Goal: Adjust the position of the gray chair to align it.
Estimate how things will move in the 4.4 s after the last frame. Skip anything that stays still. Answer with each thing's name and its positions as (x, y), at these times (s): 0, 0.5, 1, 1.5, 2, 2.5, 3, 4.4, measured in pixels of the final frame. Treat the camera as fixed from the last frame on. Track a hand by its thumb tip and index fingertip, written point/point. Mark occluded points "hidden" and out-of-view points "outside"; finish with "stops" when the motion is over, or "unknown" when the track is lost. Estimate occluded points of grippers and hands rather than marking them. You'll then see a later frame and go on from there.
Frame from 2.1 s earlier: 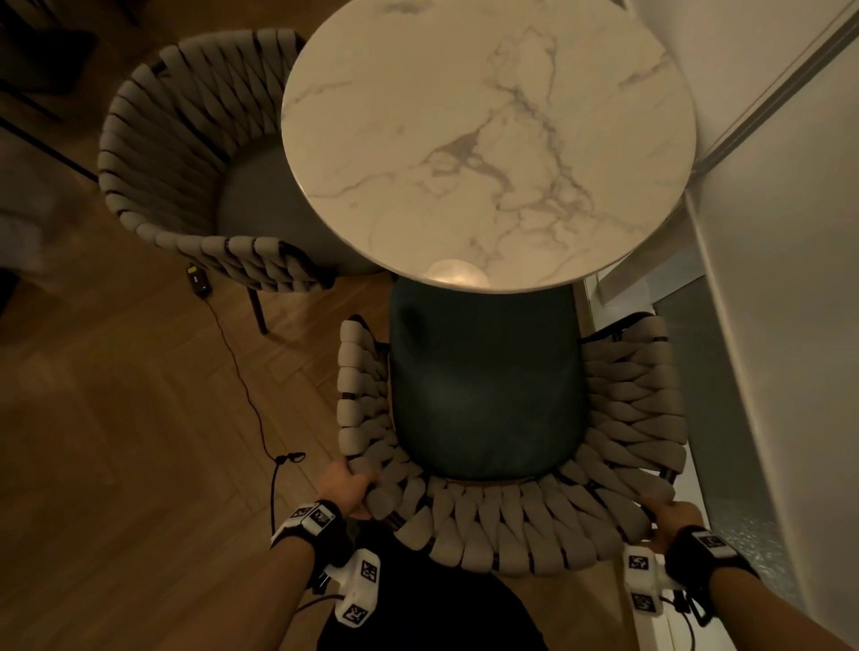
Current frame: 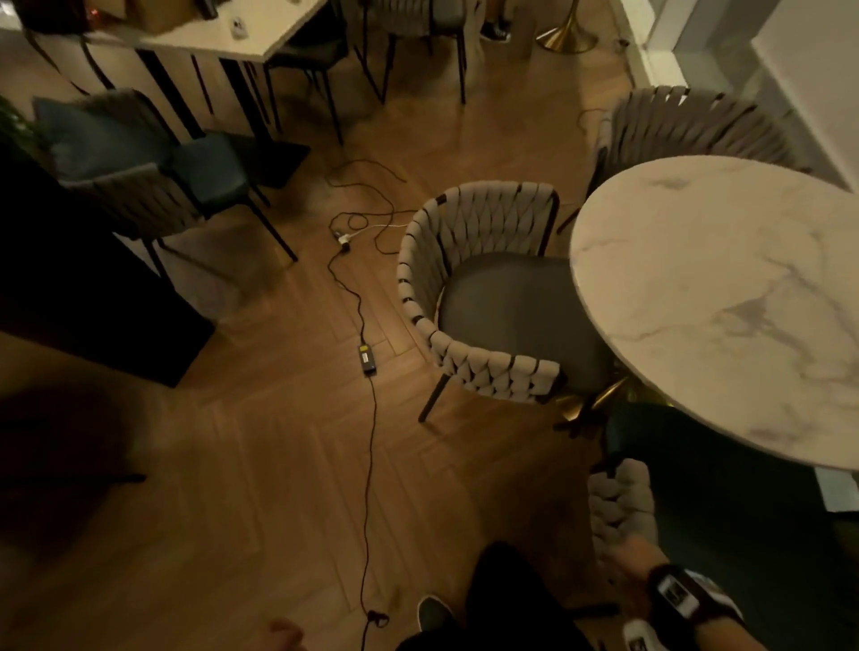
gray-seated woven chair: (497, 302) (497, 302) (497, 302) (497, 302) (497, 302) (497, 302) (497, 302) (482, 287)

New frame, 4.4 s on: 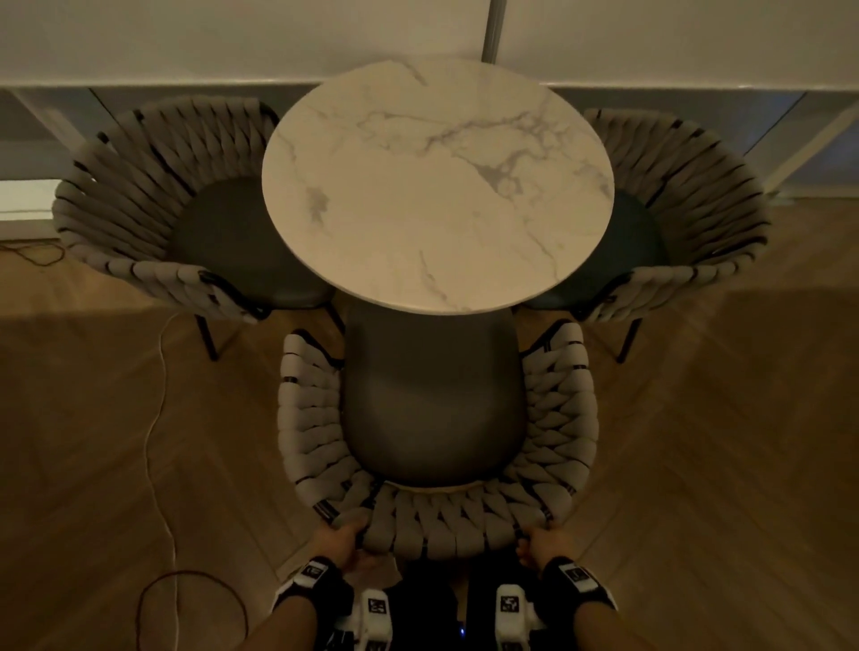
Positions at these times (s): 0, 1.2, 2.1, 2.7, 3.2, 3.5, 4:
left hand: (362, 531)/(354, 528) (358, 528)/(348, 527) (307, 478)/(286, 479) (315, 454)/(286, 442) (314, 457)/(285, 443) stops
right hand: (533, 533)/(521, 542) (504, 526)/(509, 527) (557, 494)/(565, 513) (575, 442)/(581, 461) stops

